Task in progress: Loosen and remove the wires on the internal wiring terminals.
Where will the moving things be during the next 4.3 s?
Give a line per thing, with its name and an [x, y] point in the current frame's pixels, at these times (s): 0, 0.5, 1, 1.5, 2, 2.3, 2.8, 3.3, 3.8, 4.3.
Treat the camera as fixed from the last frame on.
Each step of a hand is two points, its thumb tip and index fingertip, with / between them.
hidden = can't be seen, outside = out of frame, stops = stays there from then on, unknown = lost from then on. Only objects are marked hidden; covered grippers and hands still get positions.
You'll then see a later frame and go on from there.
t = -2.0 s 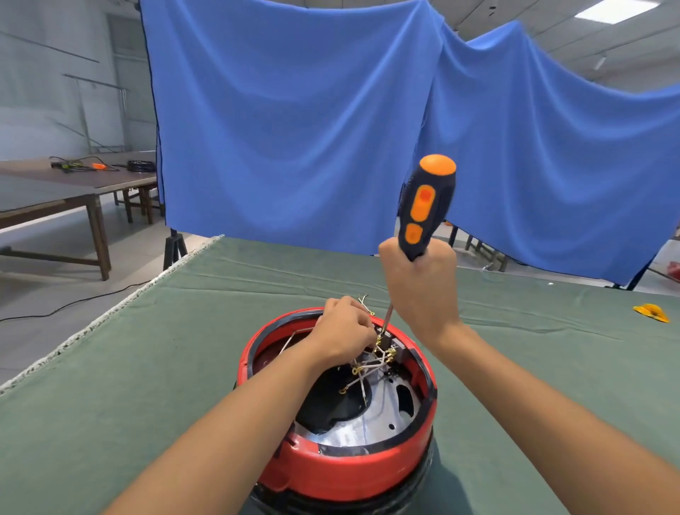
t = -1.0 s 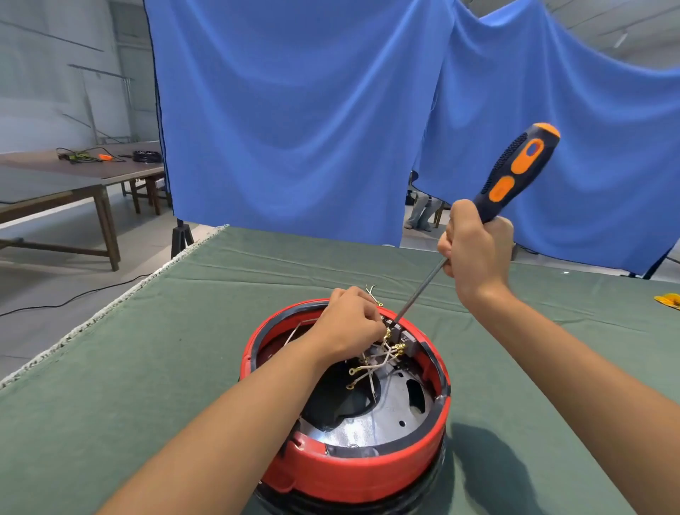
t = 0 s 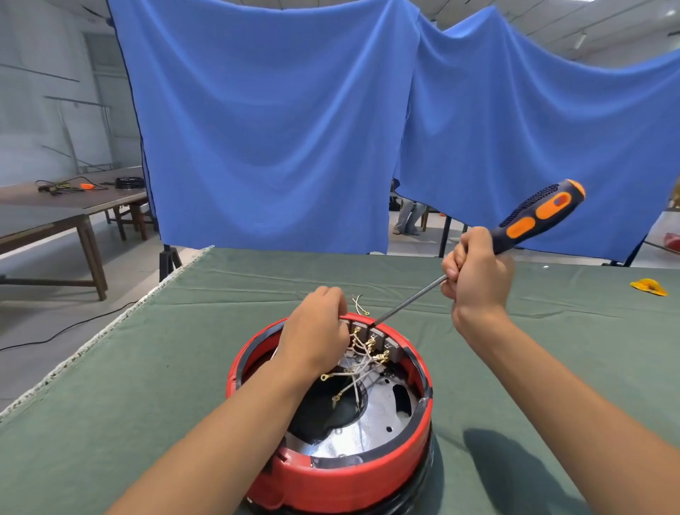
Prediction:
black and orange screwdriver: [516, 229] [464, 227] [450, 221] [453, 225] [424, 249] [404, 248] [434, 219] [423, 224] [424, 182] [413, 223]
left hand: [334, 316]/[343, 312] [346, 339]/[360, 344] [348, 333]/[342, 345] [353, 329]/[363, 340] [356, 329]/[355, 347] [364, 330]/[362, 348] [358, 334]/[350, 347] [360, 337]/[357, 348] [363, 336]/[364, 347] [359, 336]/[359, 348]
right hand: [459, 238]/[471, 262] [409, 230]/[415, 249] [409, 218]/[427, 261] [410, 228]/[422, 265] [385, 236]/[402, 276] [375, 250]/[393, 282] [392, 230]/[411, 264] [384, 236]/[403, 265] [399, 213]/[407, 215] [380, 236]/[404, 264]

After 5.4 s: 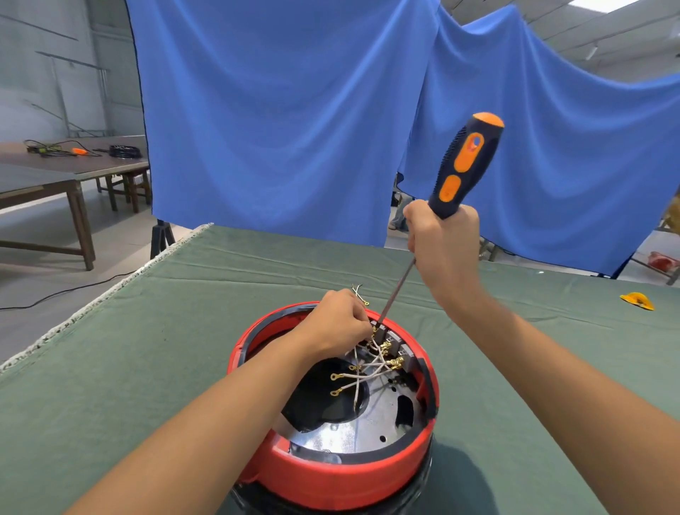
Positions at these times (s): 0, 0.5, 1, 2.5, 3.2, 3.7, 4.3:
black and orange screwdriver: [448, 192] [458, 195] [482, 190] [456, 198] [446, 186] [467, 192] [438, 223]
right hand: [409, 211]/[421, 239] [425, 219]/[430, 218] [436, 209]/[449, 223] [416, 215]/[426, 242] [419, 216]/[424, 212] [428, 208]/[433, 232] [407, 243]/[413, 244]

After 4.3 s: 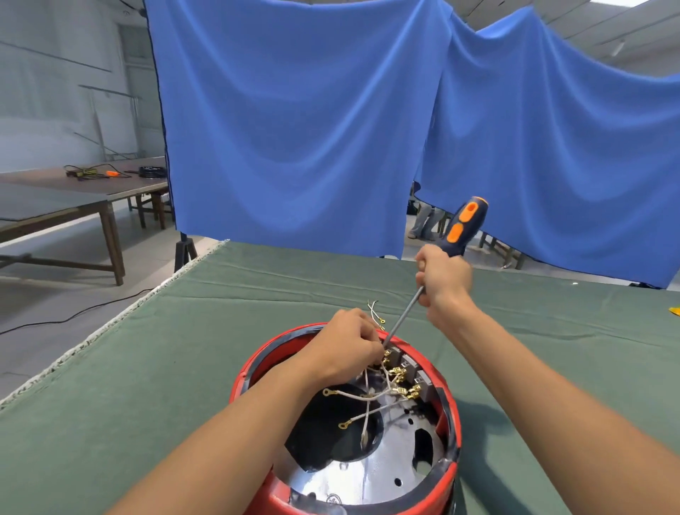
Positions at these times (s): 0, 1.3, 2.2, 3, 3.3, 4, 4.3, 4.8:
black and orange screwdriver: [454, 236] [537, 247] [552, 255] [562, 252] [544, 242] [489, 210] [477, 201] [477, 204]
left hand: [377, 346]/[375, 362] [373, 344]/[373, 362] [373, 349]/[380, 361] [347, 325]/[362, 327] [357, 335]/[364, 345] [350, 334]/[361, 346] [347, 329]/[363, 340] [350, 333]/[355, 347]
right hand: [421, 257]/[427, 259] [482, 260]/[493, 267] [490, 262]/[504, 274] [498, 256]/[512, 270] [480, 247]/[491, 264] [440, 225]/[449, 244] [434, 224]/[443, 229] [431, 225]/[443, 235]

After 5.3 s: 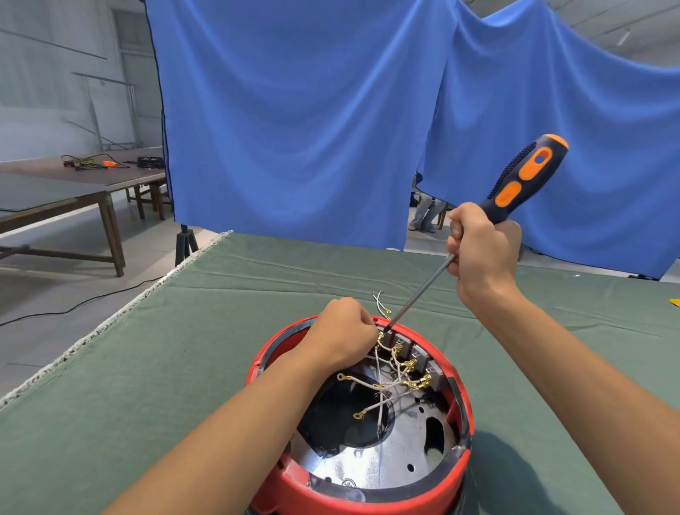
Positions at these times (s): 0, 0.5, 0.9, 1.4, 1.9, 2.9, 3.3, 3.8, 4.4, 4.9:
black and orange screwdriver: [505, 196] [486, 187] [494, 196] [465, 188] [483, 194] [510, 200] [497, 212] [469, 216] [456, 182] [468, 202]
right hand: [451, 213]/[467, 231] [439, 212]/[451, 222] [449, 219]/[458, 223] [423, 208]/[430, 232] [442, 221]/[450, 223] [458, 215]/[470, 229] [445, 223]/[449, 250] [426, 229]/[442, 258] [423, 211]/[429, 209] [422, 220]/[435, 250]

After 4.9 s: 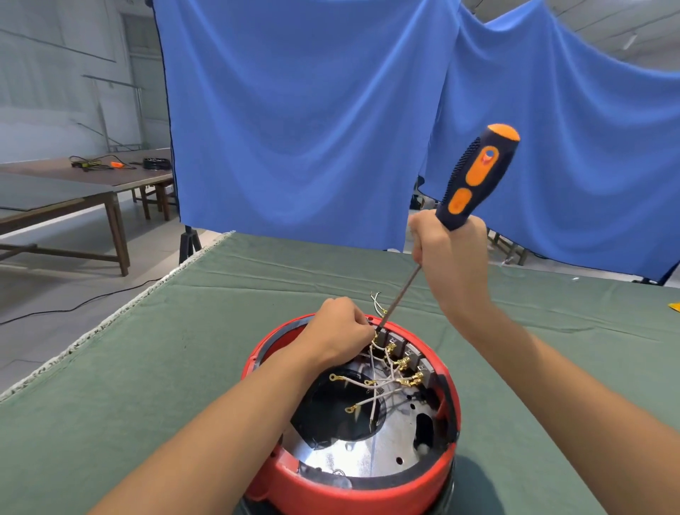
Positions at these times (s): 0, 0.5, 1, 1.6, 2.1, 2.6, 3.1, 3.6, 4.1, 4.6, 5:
black and orange screwdriver: [458, 204] [454, 189] [461, 181] [476, 195] [455, 183] [470, 197] [462, 196] [485, 191] [482, 193] [462, 183] [453, 209]
left hand: [361, 325]/[355, 341] [360, 326]/[352, 338] [359, 325]/[349, 339] [358, 325]/[357, 339] [360, 326]/[366, 338] [360, 326]/[359, 338] [358, 323]/[361, 339] [361, 323]/[357, 335] [362, 325]/[367, 333] [360, 327]/[367, 335] [357, 326]/[357, 337]
right hand: [414, 221]/[427, 250] [419, 213]/[427, 217] [414, 205]/[433, 220] [425, 213]/[445, 234] [420, 211]/[429, 217] [431, 219]/[444, 221] [428, 221]/[434, 219] [438, 214]/[453, 217] [431, 212]/[445, 229] [425, 211]/[437, 216] [419, 234]/[428, 230]

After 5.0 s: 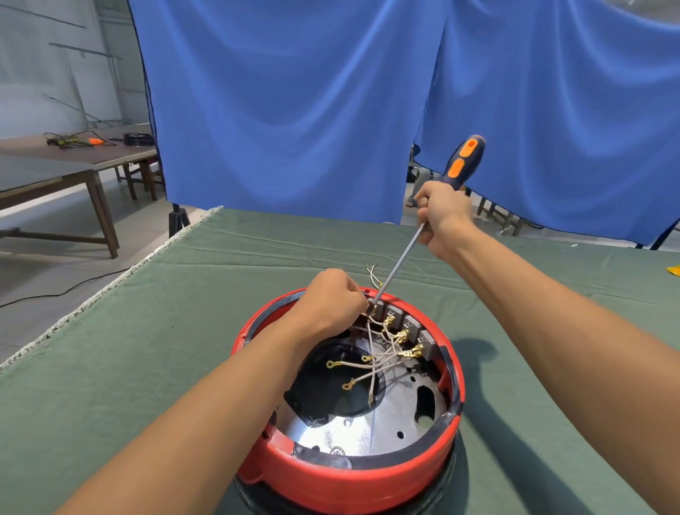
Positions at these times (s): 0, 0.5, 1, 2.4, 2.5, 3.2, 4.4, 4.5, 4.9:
black and orange screwdriver: [455, 171] [481, 144] [470, 140] [440, 195] [453, 184] [489, 151] [467, 153] [485, 152] [462, 154]
left hand: [354, 299]/[354, 311] [359, 300]/[363, 309] [361, 297]/[366, 307] [355, 295]/[360, 309] [355, 298]/[358, 313] [360, 299]/[365, 303] stops
right hand: [418, 200]/[427, 196] [429, 172]/[449, 186] [426, 173]/[441, 180] [406, 222]/[417, 218] [414, 212]/[428, 209] [432, 175]/[450, 199] [428, 183]/[440, 181] [433, 179]/[449, 187] [412, 180]/[429, 209]

